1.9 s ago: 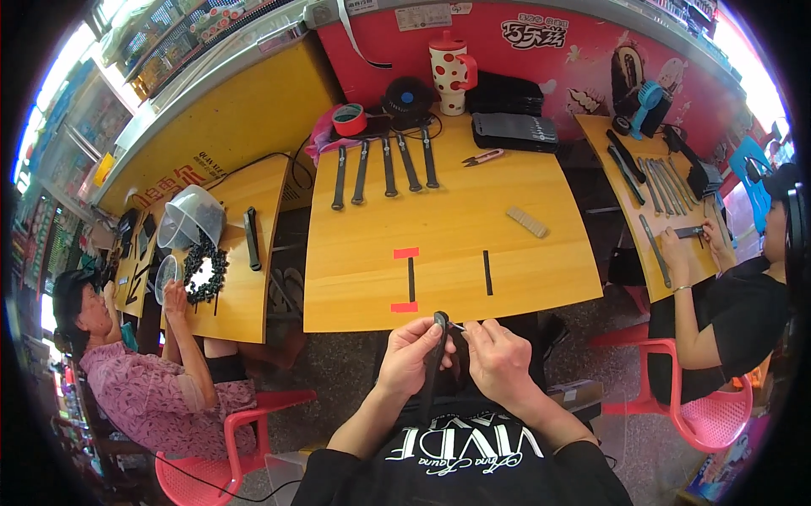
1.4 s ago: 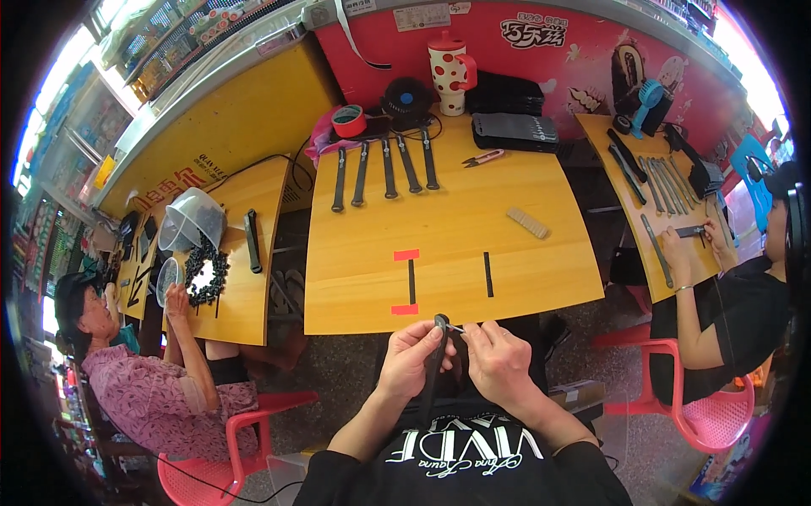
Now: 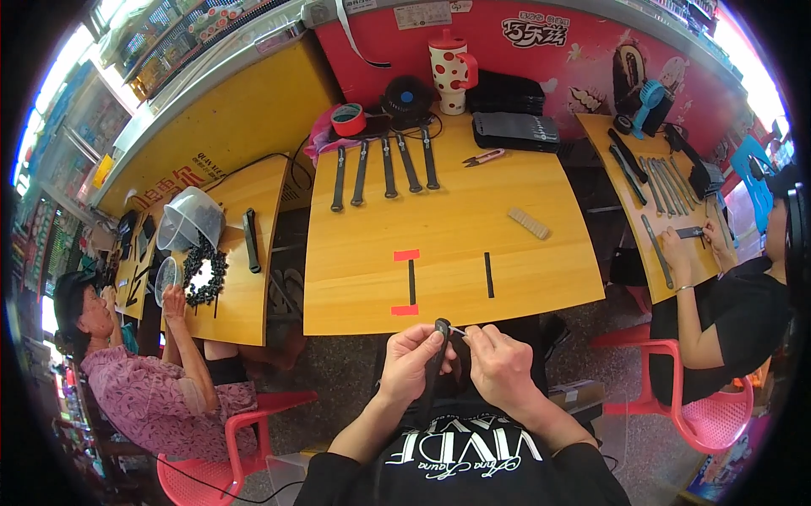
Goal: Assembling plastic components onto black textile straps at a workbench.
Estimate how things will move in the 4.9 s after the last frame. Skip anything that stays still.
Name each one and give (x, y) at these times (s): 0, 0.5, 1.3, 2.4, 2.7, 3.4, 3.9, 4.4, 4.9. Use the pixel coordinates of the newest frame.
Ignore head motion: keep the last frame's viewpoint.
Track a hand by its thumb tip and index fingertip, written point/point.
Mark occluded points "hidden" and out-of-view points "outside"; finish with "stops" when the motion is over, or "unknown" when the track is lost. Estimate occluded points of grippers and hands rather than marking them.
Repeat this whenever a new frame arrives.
black strap with rounded end: hidden (430, 364) (448, 336) (436, 355) (439, 362) (448, 340) (448, 365) (445, 382) (447, 385)
right hand: (470, 344)/(471, 337) (476, 351)/(473, 343) (469, 343)/(463, 336) (468, 332)/(469, 322) (467, 333)/(467, 329) (472, 346)/(467, 335) (459, 341)/(471, 344) (460, 349)/(467, 353) (456, 355)/(468, 356)

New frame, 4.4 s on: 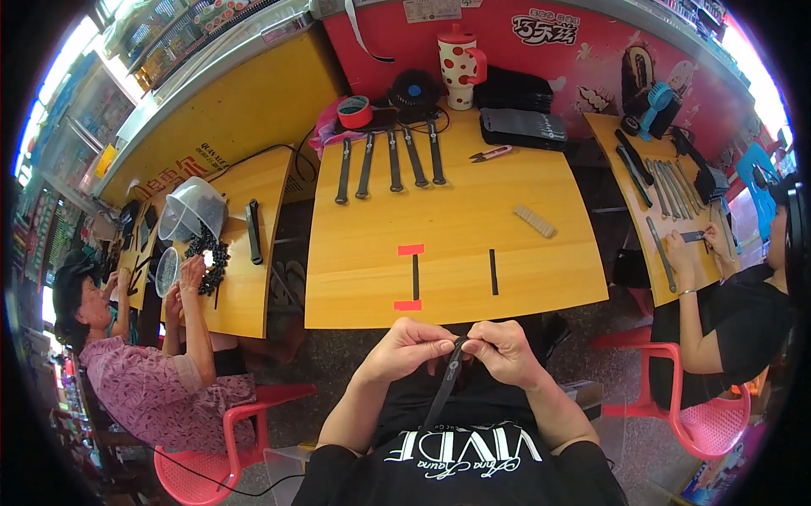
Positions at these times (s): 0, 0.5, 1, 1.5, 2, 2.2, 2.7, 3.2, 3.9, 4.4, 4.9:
black strap with rounded end: (447, 379) (449, 382) (448, 388) (446, 391) (391, 342) (329, 339) (333, 290) (335, 259) stops
black strap with white logo: hidden hidden hidden hidden hidden hidden (469, 412) (466, 334) (454, 151) (455, 155) (461, 154)
thin metal pick tool: hidden hidden (455, 362) (454, 363) hidden hidden hidden hidden (542, 248) stops
left hand: (451, 342)/(463, 344) (449, 348)/(457, 352) (441, 350)/(453, 352) (449, 350)/(454, 367) (368, 306)/(380, 317) (294, 291)/(302, 298) (311, 239)/(316, 252) (446, 340)/(453, 324) (453, 140)/(446, 143) (453, 153)/(444, 151) (437, 128)/(429, 130)
right hand: (463, 346)/(470, 351) (459, 352)/(471, 353) (456, 356)/(474, 356) (454, 366)/(474, 361) (419, 412)/(443, 405) (405, 445)/(432, 429) (471, 405)/(483, 393) (482, 297)/(487, 310) (540, 253)/(548, 259) stops

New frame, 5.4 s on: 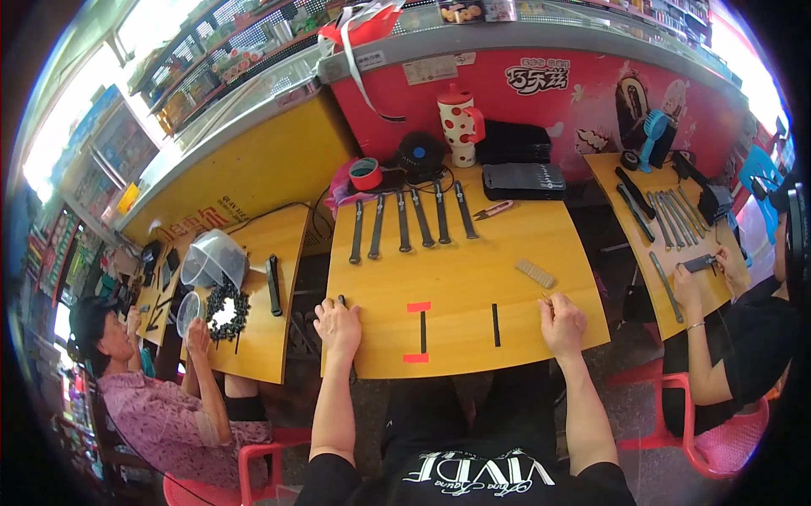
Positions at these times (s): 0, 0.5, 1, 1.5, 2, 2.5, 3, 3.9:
black strap with rounded end: (343, 323) (351, 392) (454, 414) (448, 412) (447, 401) (441, 414) (460, 390) (468, 386)
thin metal pick tool: (545, 295) (517, 335) (475, 384) (470, 382) (469, 387) (472, 388) (472, 391) hidden
left hand: (355, 309)/(338, 307) (335, 347)/(360, 342) (466, 388)/(476, 374) (460, 387)/(468, 374) (463, 390)/(468, 382) (467, 392)/(473, 396) (465, 390)/(470, 401) (471, 391)/(472, 402)
right hand: (544, 302)/(552, 306) (552, 299)/(557, 301) (482, 394)/(483, 388) (479, 392)/(480, 386) (483, 407)/(477, 390) (486, 397)/(481, 389) (485, 405)/(481, 387) (478, 393)/(480, 390)

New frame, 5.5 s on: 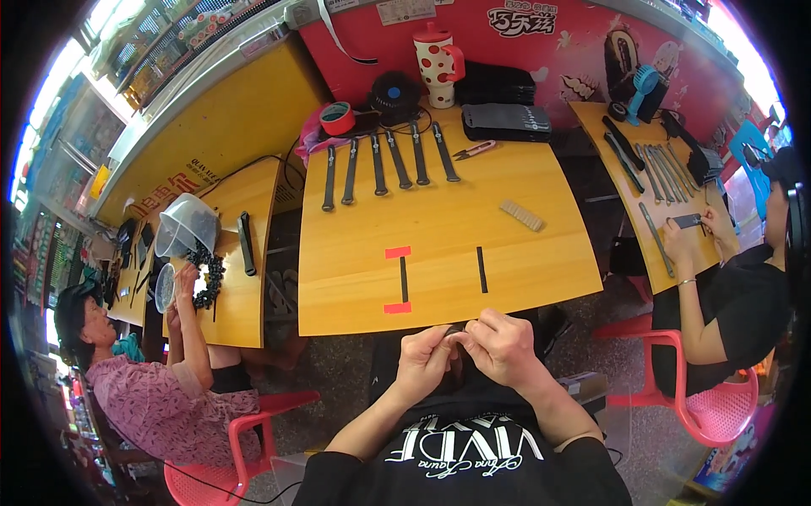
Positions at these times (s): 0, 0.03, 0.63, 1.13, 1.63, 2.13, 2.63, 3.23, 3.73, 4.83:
black strap with rounded end: (454, 334) (454, 334) (455, 340) (440, 387) (439, 389) (443, 391) (439, 391) (425, 374) (432, 375) (387, 346)
left hand: (452, 336)/(460, 338) (452, 337)/(460, 338) (450, 344)/(463, 338) (444, 348)/(455, 352) (440, 354)/(451, 357) (439, 350)/(450, 353) (444, 346)/(452, 359) (407, 322)/(420, 332) (422, 324)/(432, 336) (347, 288)/(358, 307)
right hand: (461, 337)/(474, 337) (461, 337)/(475, 337) (461, 334)/(471, 340) (458, 350)/(471, 352) (453, 354)/(467, 357) (454, 355)/(471, 354) (449, 363)/(466, 361) (427, 355)/(454, 328) (432, 347)/(453, 343) (418, 425)/(450, 407)

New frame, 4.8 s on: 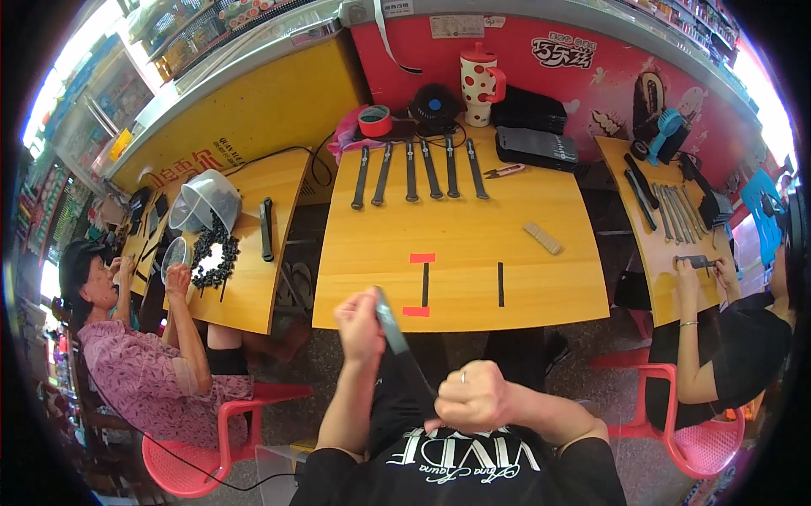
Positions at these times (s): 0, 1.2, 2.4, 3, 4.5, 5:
black strap with rounded end: (400, 348) (349, 290) (349, 290) (349, 290) (445, 362) (441, 362)
black strap with white logo: hidden (498, 340) (554, 192) (545, 191) stops
left hand: (368, 286)/(377, 306) (480, 350)/(480, 351) (541, 190)/(534, 187) (346, 199)/(338, 203) (446, 327)/(463, 326) (445, 328)/(460, 329)
right hand: (427, 426)/(461, 411) (523, 305)/(526, 317) (558, 273)/(564, 276) (561, 272)/(566, 272) (475, 341)/(476, 330) (482, 348)/(480, 328)

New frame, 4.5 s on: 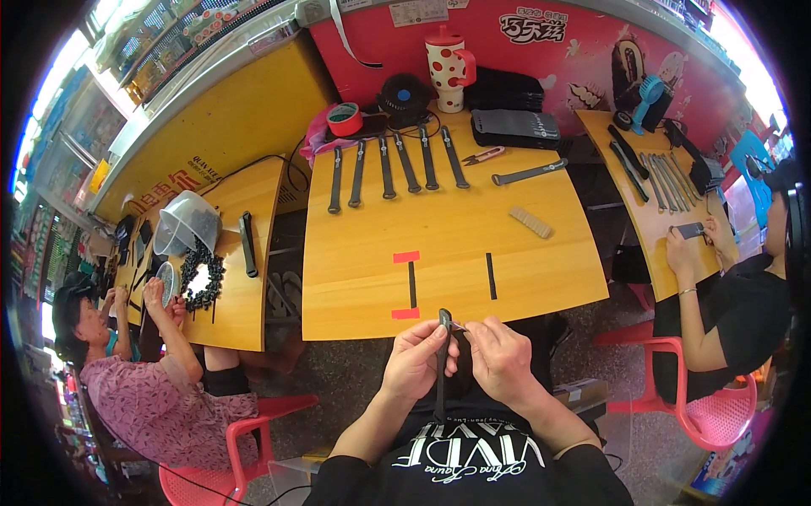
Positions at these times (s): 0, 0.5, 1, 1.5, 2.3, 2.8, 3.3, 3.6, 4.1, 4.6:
black strap with rounded end: (441, 363) (437, 363) (431, 352) (445, 336) (445, 342) (455, 338) (411, 363) (454, 340) stops
left hand: (438, 327)/(455, 325) (437, 329)/(453, 328) (439, 332)/(449, 330) (450, 340)/(457, 335) (447, 351)/(456, 355) (458, 345)/(463, 353) (447, 346)/(439, 353) (452, 335)/(451, 331) (451, 335)/(463, 336) (454, 337)/(465, 338)
right hand: (470, 339)/(469, 328) (478, 345)/(473, 325) (482, 346)/(473, 324) (476, 346)/(471, 323) (477, 345)/(468, 328) (469, 346)/(464, 339) (465, 350)/(471, 351) (461, 337)/(460, 344) (478, 334)/(479, 333) (480, 340)/(483, 334)

